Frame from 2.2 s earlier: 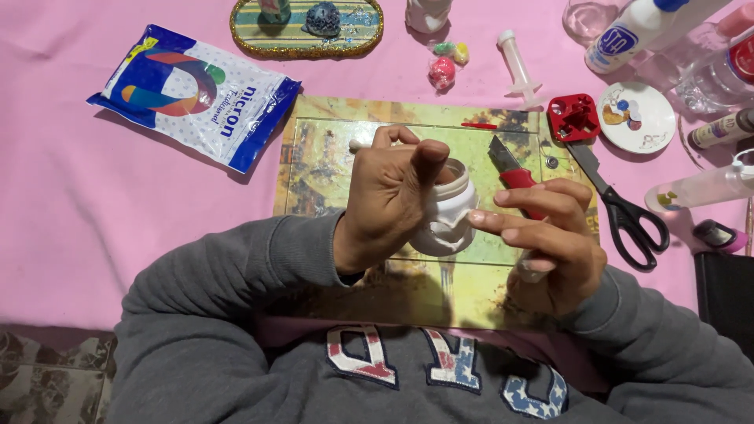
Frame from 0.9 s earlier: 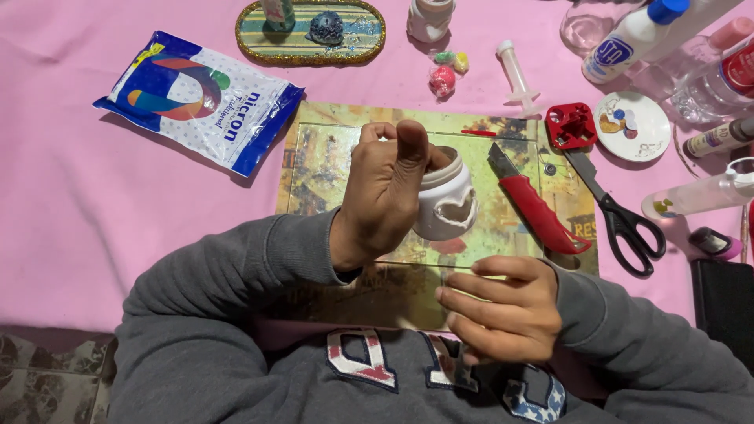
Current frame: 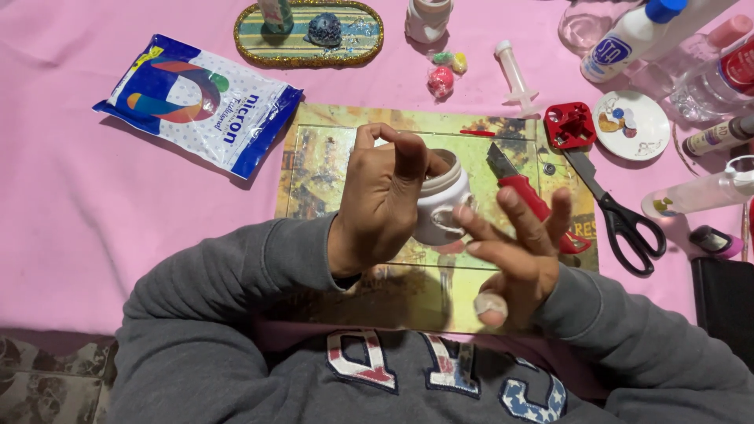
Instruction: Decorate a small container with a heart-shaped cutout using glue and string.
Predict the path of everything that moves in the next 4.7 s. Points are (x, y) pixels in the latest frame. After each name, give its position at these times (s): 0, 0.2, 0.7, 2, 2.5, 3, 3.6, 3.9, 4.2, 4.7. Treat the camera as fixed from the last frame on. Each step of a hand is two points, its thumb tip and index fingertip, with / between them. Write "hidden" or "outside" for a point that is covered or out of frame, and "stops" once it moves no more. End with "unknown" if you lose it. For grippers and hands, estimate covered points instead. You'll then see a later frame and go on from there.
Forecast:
white jar with heart cutout: (442, 200) (442, 199) (437, 211) (433, 224) (433, 223) (433, 223) (433, 223) (433, 221) (436, 205) (449, 182)
left hand: (413, 146)/(447, 197) (413, 140)/(446, 198) (394, 124)/(448, 198) (408, 113)/(447, 202) (414, 113)/(446, 201) (414, 111)/(446, 201) (422, 114)/(450, 203) (424, 113)/(451, 199) (409, 112)/(445, 191) (397, 144)/(452, 179)
right hand: (494, 327)/(476, 253) (491, 319)/(464, 240) (510, 320)/(474, 251) (554, 323)/(490, 266) (554, 334)/(493, 279) (547, 320)/(492, 272) (568, 310)/(505, 258) (561, 305)/(499, 250) (572, 312)/(515, 253) (528, 325)/(492, 279)

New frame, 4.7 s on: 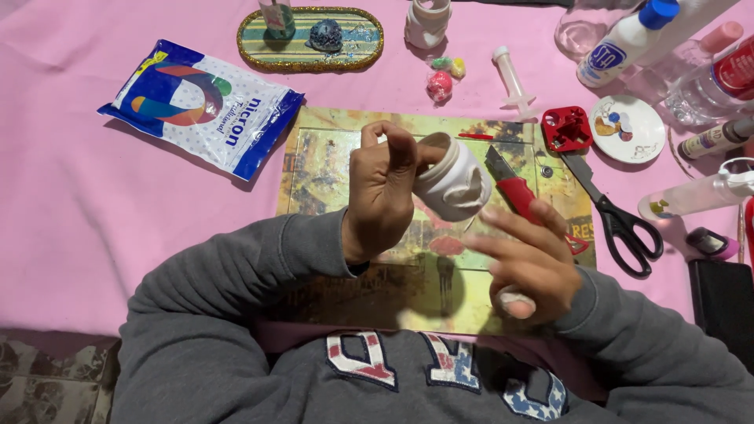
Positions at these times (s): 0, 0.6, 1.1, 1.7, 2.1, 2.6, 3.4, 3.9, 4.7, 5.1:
white jar with heart cutout: (452, 179) (457, 170) (459, 175) (466, 180) (464, 181) (405, 160) (410, 158) stops
left hand: (402, 141)/(454, 178) (411, 146)/(459, 153) (424, 140)/(454, 160) (468, 157)/(466, 162) (458, 141)/(413, 184) (417, 102)/(381, 148) (439, 136)/(412, 152) (463, 185)/(431, 192) (368, 156)/(385, 168) (395, 188)/(482, 69)
right hand: (530, 321)/(493, 278) (462, 331)/(487, 279) (463, 319)/(486, 275) (504, 330)/(498, 268) (507, 333)/(498, 275) (445, 345)/(464, 298) (413, 284)/(415, 277) (477, 200)/(484, 193) (485, 205)/(482, 179) (464, 277)/(484, 154)

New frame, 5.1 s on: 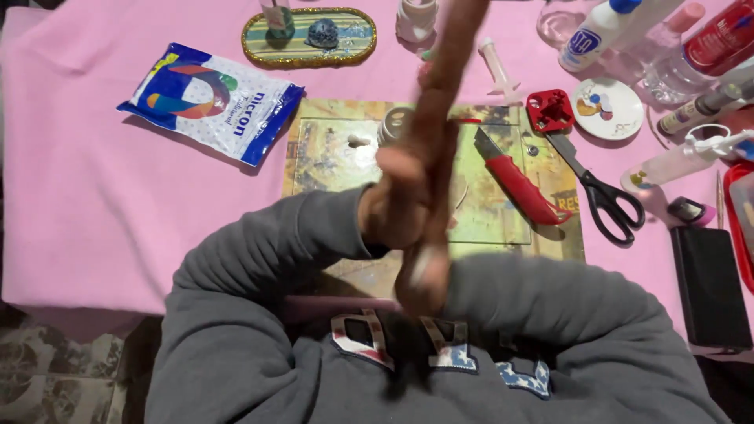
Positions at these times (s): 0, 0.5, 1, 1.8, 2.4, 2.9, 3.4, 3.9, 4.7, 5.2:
white jar with heart cutout: (395, 127) (395, 127) (404, 133) (402, 135) (441, 158) (461, 206) (476, 217) (470, 226) (456, 185) (455, 169)
clear glue bottle with nozzle: (680, 161) (680, 161) (680, 161) (689, 159) (668, 172) (686, 179) (724, 194) (700, 221) (652, 183) (651, 197)
left hand: (379, 164)/(465, 36) (439, 250)/(462, 229) (377, 145)/(389, 132) (386, 170)/(395, 142) (440, 137)/(432, 154) (473, 166)/(451, 205) (478, 187)/(450, 214) (479, 191)/(443, 220) (459, 147)/(433, 177) (465, 149)/(445, 169)
right hand: (451, 253)/(469, 126) (519, 100)/(534, 61) unknown

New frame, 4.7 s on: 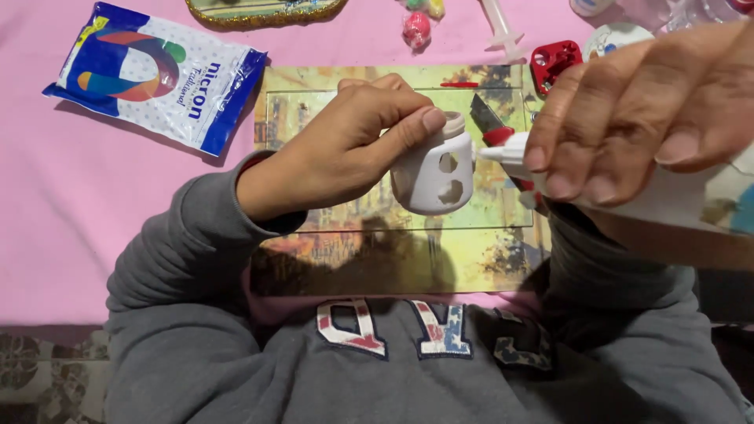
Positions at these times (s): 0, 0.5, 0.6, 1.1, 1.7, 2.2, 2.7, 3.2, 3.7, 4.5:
white jar with heart cutout: (434, 167) (434, 145) (432, 124) (422, 121) (414, 117) stops
clear glue bottle with nozzle: (660, 188) (656, 181) (660, 172) (653, 124) (739, 94) (697, 104) stops
plastic syringe: (500, 24) (500, 24) (500, 24) (500, 24) (500, 24) (473, 17) outside (532, 26) hidden (562, 249)
left hand: (436, 121)/(412, 155) (449, 121)/(428, 143) (445, 118)/(422, 130) (432, 151)/(406, 137) (457, 216)/(456, 214) (459, 216)/(447, 199) (401, 171)/(422, 163) (329, 119)/(322, 122) (333, 122)/(338, 125) (375, 112)/(364, 115)
right hand: (667, 150)/(639, 178) (655, 202)/(663, 191) (691, 167)/(625, 160) (667, 110)/(671, 103) (652, 115)/(660, 117) (493, 54)/(507, 41) (518, 4)/outside (574, 63)/(585, 43) (540, 181)/(539, 161) (618, 231)/(555, 265)

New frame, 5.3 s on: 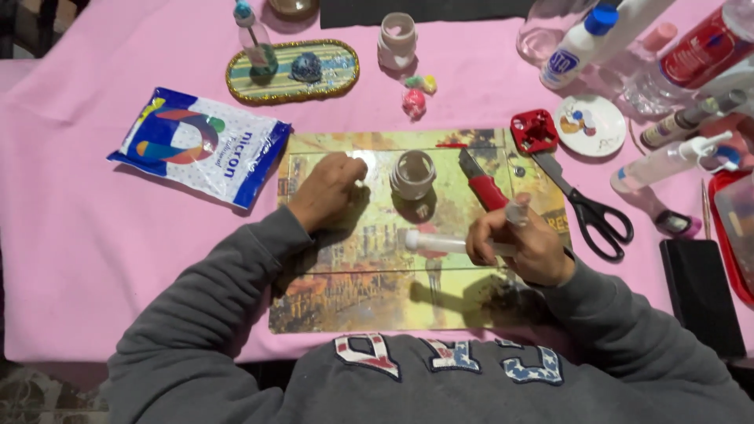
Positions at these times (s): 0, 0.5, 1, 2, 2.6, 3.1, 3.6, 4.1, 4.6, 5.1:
plastic syringe: (457, 244) (459, 242) (430, 226) (426, 240) (428, 241) (424, 225) (410, 230) (417, 233) stops
small magenta and black object: (677, 223) (677, 223) (677, 223) (704, 222) hidden hidden hidden hidden hidden hidden
left hand: (363, 188)/(360, 178) (373, 191)/(369, 184) (435, 218)/(447, 227) (435, 232)/(443, 248) (436, 227)/(447, 246) (434, 220)/(442, 233) (426, 191)/(434, 232) (434, 194)/(430, 229) (435, 215)/(427, 240) (429, 201)/(432, 229)
right hand: (524, 189)/(487, 257) (535, 253)/(479, 277) (485, 262)/(495, 230) (677, 217)/(709, 220) unknown

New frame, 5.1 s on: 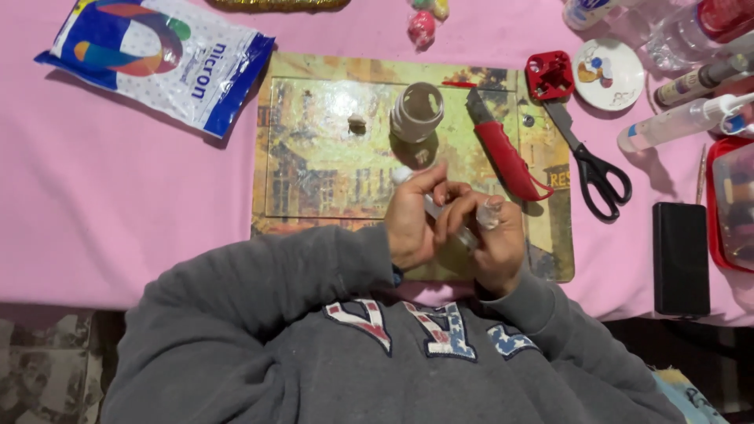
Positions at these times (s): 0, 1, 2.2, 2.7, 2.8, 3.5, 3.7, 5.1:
plastic syringe: (436, 212) (445, 209) (456, 200) (447, 188) (445, 193) (431, 207) stops
left hand: (444, 160)/(444, 194) (460, 171)/(423, 201) (450, 129)/(429, 183) (453, 120)/(437, 174) (455, 119)/(438, 172) (452, 165)/(426, 199) stops
right hand: (504, 194)/(456, 234) (554, 203)/(468, 234) (541, 222)/(475, 214) (457, 258)/(441, 208) (459, 260)/(446, 230) (496, 255)/(436, 251) (481, 259)/(436, 249) (463, 238)/(440, 249)

